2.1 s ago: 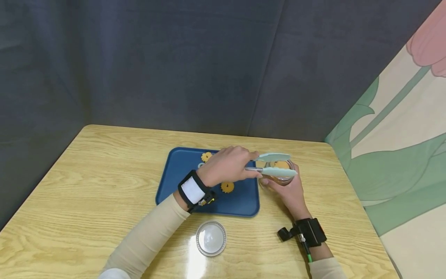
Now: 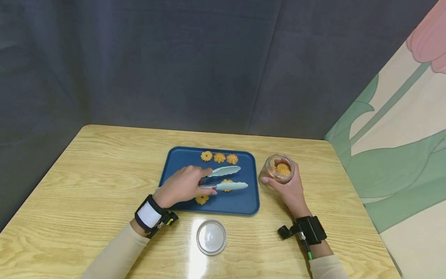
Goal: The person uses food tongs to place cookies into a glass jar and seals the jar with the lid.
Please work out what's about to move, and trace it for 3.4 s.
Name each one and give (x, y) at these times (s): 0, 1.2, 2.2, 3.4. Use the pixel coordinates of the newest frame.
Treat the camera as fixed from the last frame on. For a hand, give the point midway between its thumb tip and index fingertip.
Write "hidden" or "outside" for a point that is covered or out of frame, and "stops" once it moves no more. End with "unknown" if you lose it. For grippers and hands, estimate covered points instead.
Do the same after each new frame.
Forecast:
light blue food tongs: hidden (206, 187) (209, 184) (241, 160)
flower-shaped ring cookie: (227, 185) (229, 185) (231, 181) (265, 157)

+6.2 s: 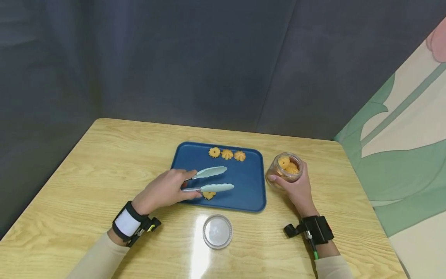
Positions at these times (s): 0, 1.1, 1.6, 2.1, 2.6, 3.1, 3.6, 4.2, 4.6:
light blue food tongs: hidden (188, 193) (188, 194) (188, 193) (188, 193) (189, 193) (193, 187) (211, 174) (224, 165)
flower-shaped ring cookie: (209, 193) (209, 193) (209, 193) (208, 189) (209, 189) (211, 189) (216, 184) (235, 171) (248, 164)

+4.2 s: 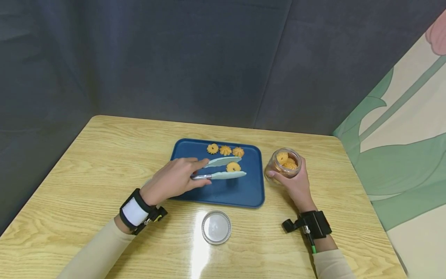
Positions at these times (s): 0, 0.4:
light blue food tongs: (209, 170) (222, 162)
flower-shaped ring cookie: (233, 167) (246, 160)
left hand: (215, 173) (227, 165)

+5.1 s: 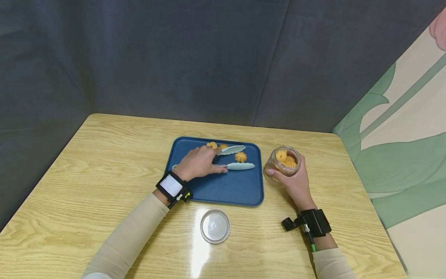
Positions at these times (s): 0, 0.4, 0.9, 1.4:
light blue food tongs: (222, 160) (222, 159) (222, 159) (228, 152)
orange swirl cookie: (240, 157) (241, 157) (240, 156) (246, 149)

